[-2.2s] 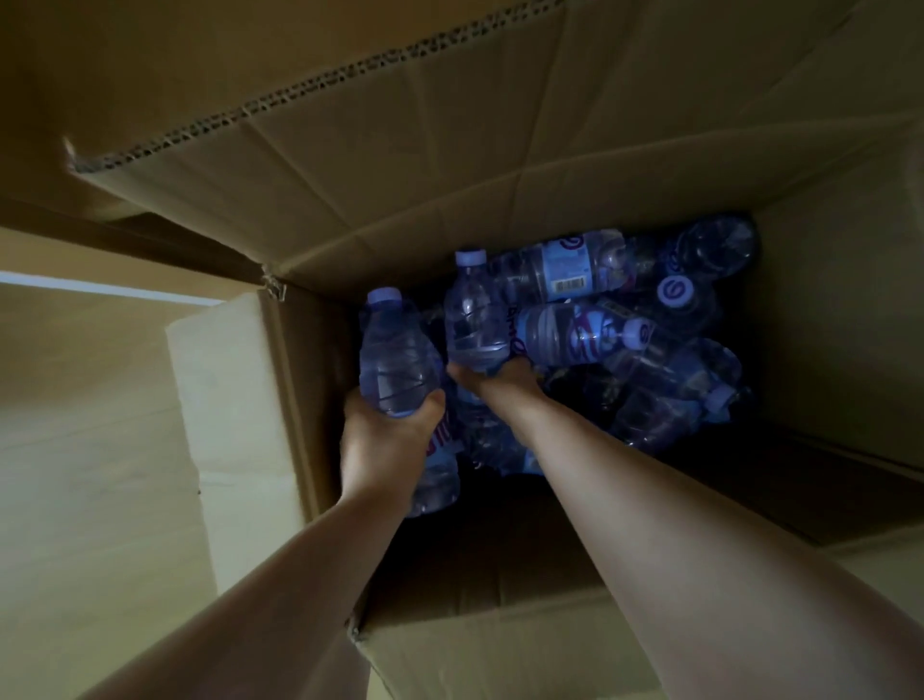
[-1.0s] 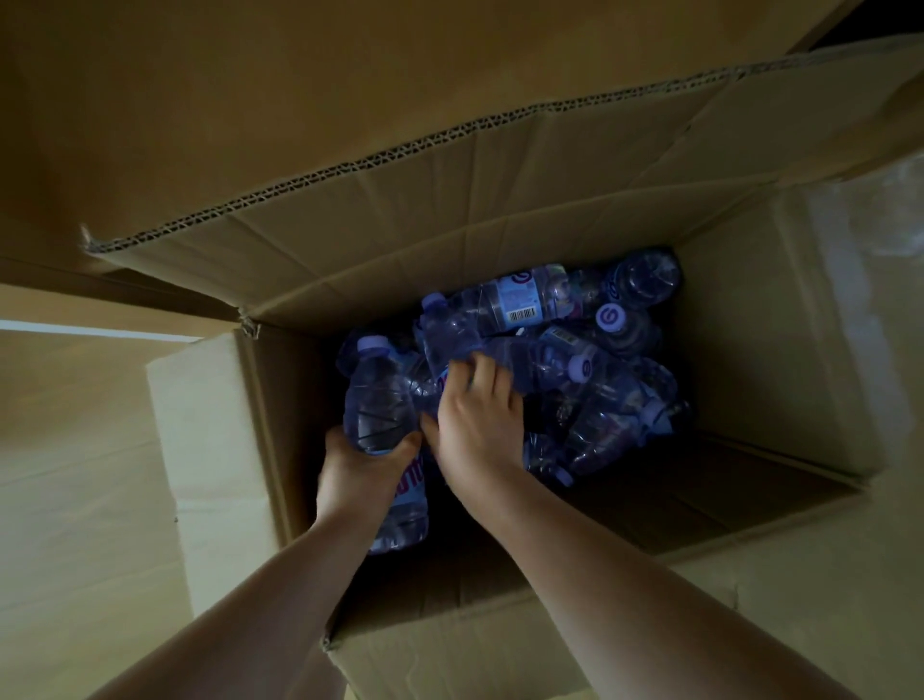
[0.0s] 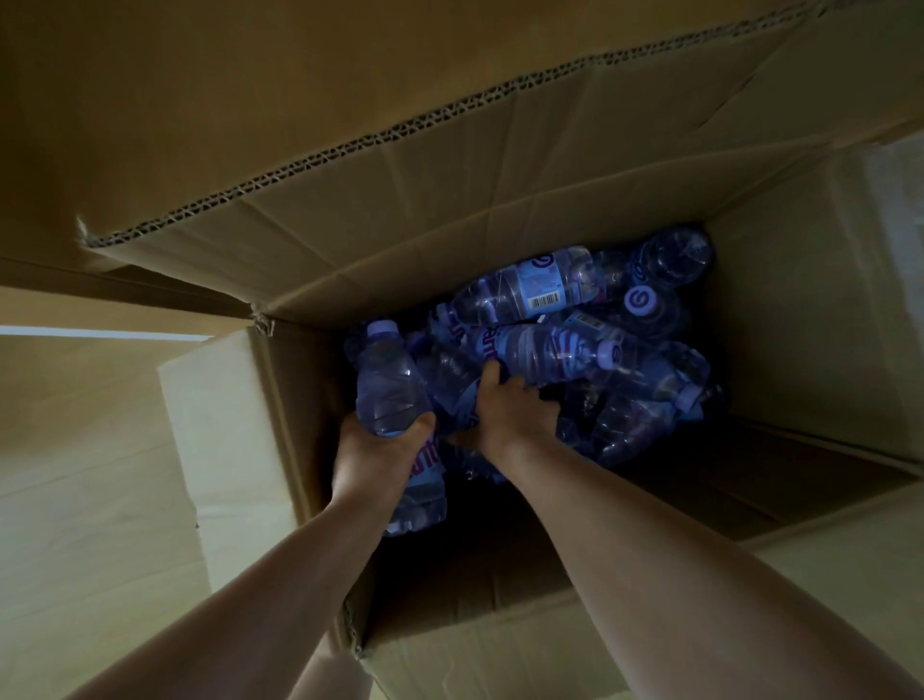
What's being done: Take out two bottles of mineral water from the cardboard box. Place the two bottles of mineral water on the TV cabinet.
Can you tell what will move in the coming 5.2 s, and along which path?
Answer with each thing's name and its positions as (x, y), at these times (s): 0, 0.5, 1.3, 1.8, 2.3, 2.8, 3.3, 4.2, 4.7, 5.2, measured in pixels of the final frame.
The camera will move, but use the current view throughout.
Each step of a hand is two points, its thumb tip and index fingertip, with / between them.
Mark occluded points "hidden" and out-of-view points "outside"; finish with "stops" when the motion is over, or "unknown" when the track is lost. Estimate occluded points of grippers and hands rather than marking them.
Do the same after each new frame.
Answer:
clear water bottle with blue cap: (400, 427) (405, 447) (220, 553) hidden hidden hidden hidden hidden hidden hidden
clear water bottle with blue cap: (469, 397) (492, 431) (414, 535) hidden hidden hidden hidden hidden hidden hidden
left hand: (432, 411)/(416, 416) (439, 426)/(417, 439) (279, 532)/(205, 498) unknown
right hand: (447, 437)/(494, 366) (481, 434)/(478, 439) (314, 591)/(424, 493) unknown

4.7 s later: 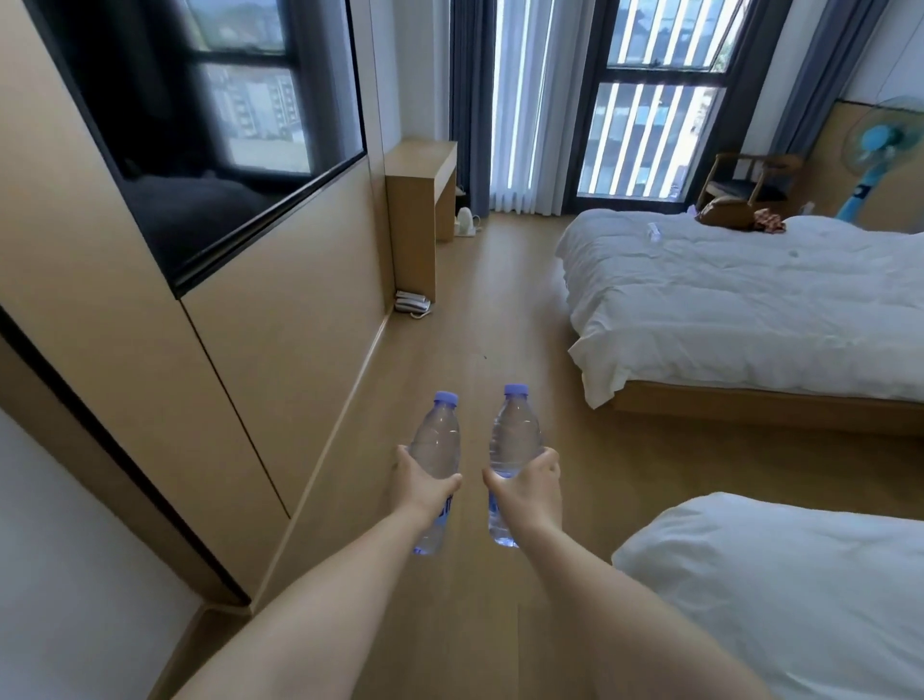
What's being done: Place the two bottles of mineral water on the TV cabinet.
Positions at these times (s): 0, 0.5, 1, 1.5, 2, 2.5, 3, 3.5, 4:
clear water bottle with blue cap: (435, 473) (428, 335) (436, 261) (457, 219) (458, 193) (465, 175) (461, 160) (426, 155) (402, 157)
clear water bottle with blue cap: (513, 466) (490, 338) (479, 260) (492, 215) (491, 194) (488, 176) (476, 154) (439, 150) (407, 155)
left hand: (461, 474)/(419, 456) (446, 333)/(415, 328) (448, 260)/(425, 255) (467, 218)/(449, 216) (466, 193)/(452, 191) (472, 173)/(458, 173) (467, 156)/(455, 159) (431, 150)/(420, 154) (406, 150)/(396, 157)
right hand: (486, 467)/(531, 457) (474, 335)/(507, 332) (465, 256)/(493, 258) (482, 212)/(503, 214) (483, 191)/(499, 193) (481, 174)/(495, 175) (471, 154)/(478, 154) (434, 150)/(440, 150) (405, 152)/(404, 156)

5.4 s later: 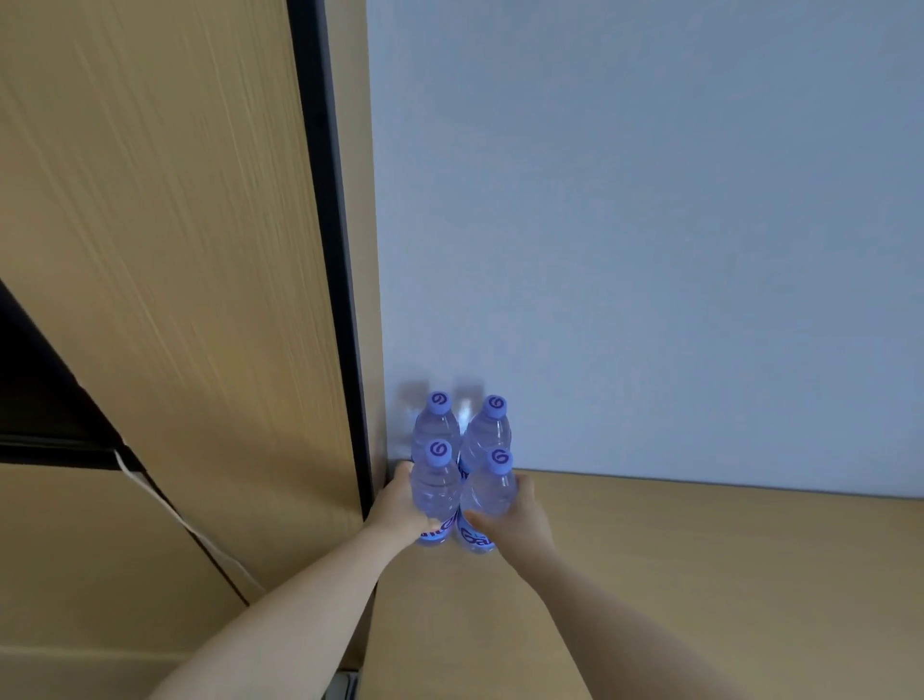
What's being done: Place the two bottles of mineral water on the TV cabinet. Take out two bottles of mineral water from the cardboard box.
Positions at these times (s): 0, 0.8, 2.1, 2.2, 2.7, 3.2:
left hand: (443, 513)/(431, 496) (443, 514)/(436, 488) outside outside unknown
right hand: (465, 502)/(496, 488) (465, 504)/(498, 481) outside outside outside unknown

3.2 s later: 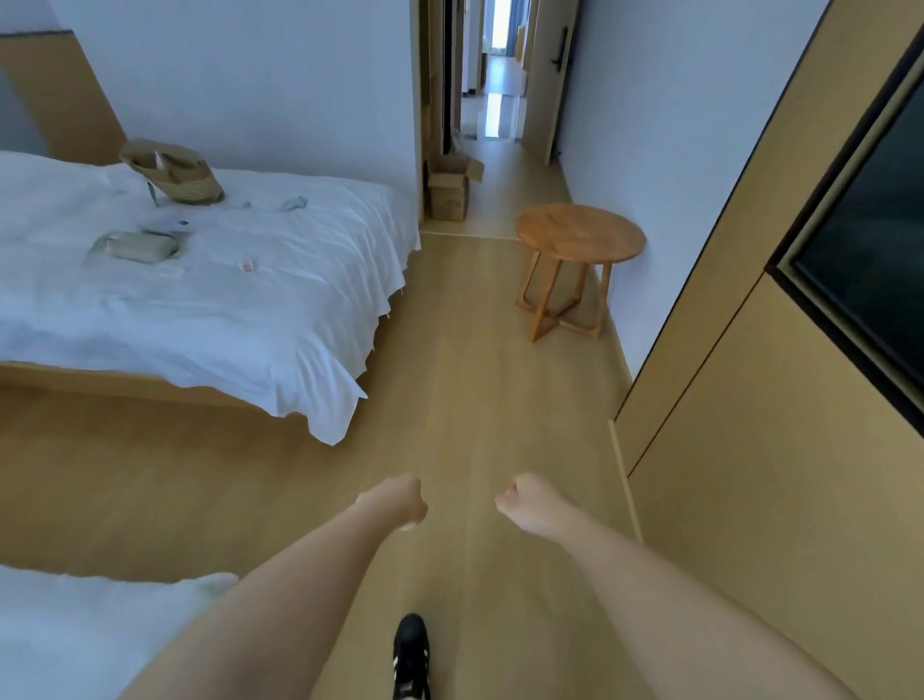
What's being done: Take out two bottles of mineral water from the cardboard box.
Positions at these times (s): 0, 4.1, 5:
left hand: (405, 501)/(405, 503) (457, 109)/(455, 114) (442, 128)/(442, 132)
right hand: (500, 498)/(516, 503) (474, 107)/(477, 112) (457, 127)/(460, 123)

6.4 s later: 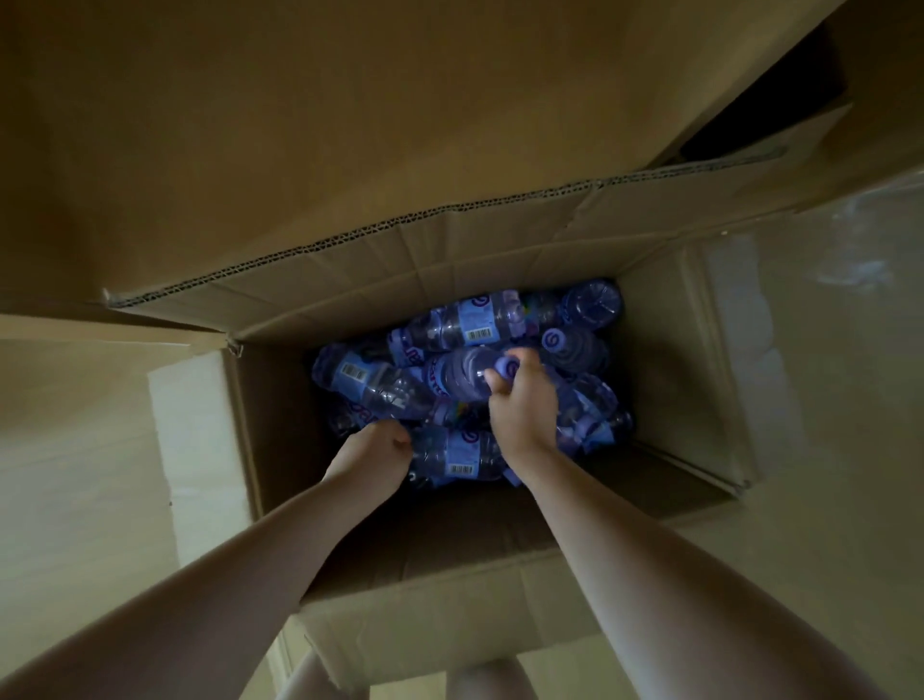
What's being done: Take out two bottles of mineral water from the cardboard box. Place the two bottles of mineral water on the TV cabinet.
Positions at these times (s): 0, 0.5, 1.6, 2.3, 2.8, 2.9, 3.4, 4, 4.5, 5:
clear water bottle with blue cap: (469, 374) (436, 397) (368, 420) (371, 420) (377, 448) (381, 457) (316, 555) hidden hidden hidden
clear water bottle with blue cap: (450, 455) (450, 455) (414, 459) (431, 406) (446, 442) (453, 451) (482, 524) hidden hidden hidden
left hand: (398, 435)/(410, 439) (466, 426)/(459, 382) (391, 420)/(382, 414) (372, 405)/(410, 420) (385, 444)/(407, 462) (397, 455)/(414, 464) (353, 551)/(334, 546) unknown
right hand: (497, 368)/(502, 366) (448, 279)/(465, 281) (441, 489)/(454, 439) (445, 406)/(425, 408) (433, 425)/(415, 446) (436, 428)/(416, 453) (414, 519)/(468, 470) unknown

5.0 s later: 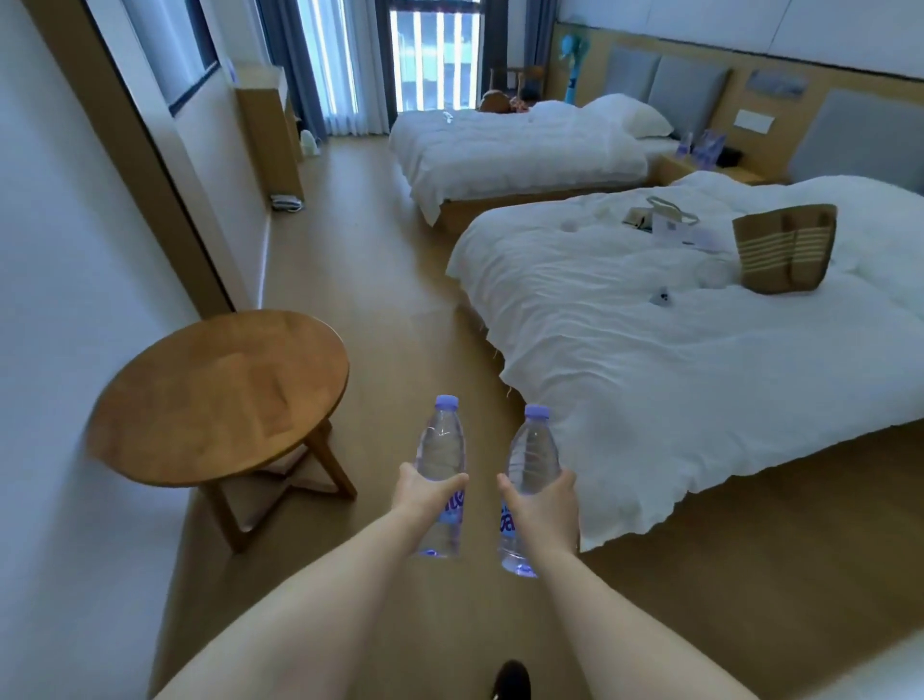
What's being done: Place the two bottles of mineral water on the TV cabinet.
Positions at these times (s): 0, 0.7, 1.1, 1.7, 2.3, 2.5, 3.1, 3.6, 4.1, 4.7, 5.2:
clear water bottle with blue cap: (440, 478) (423, 308) (418, 259) (405, 189) (395, 147) (378, 139) (357, 116) (345, 98) (325, 84) (309, 74) (280, 69)
clear water bottle with blue cap: (528, 491) (488, 301) (465, 263) (441, 188) (423, 143) (406, 137) (382, 114) (367, 93) (343, 81) (322, 71) (291, 66)
left hand: (468, 476)/(429, 469) (445, 302)/(416, 309) (433, 256)/(408, 257) (417, 188)/(400, 188) (404, 143)/(388, 147) (387, 136)/(372, 141) (365, 114)/(352, 115) (352, 95)/(341, 99) (331, 82)/(320, 84) (315, 71)/(306, 75) (284, 64)/(277, 70)
right hand: (498, 474)/(544, 469) (470, 293)/(495, 292) (448, 256)/(472, 253) (430, 181)/(447, 183) (411, 137)/(426, 139) (395, 130)/(411, 132) (372, 108)/(387, 111) (359, 88)/(369, 90) (336, 77)/(346, 79) (318, 69)/(323, 69) (285, 63)/(289, 64)

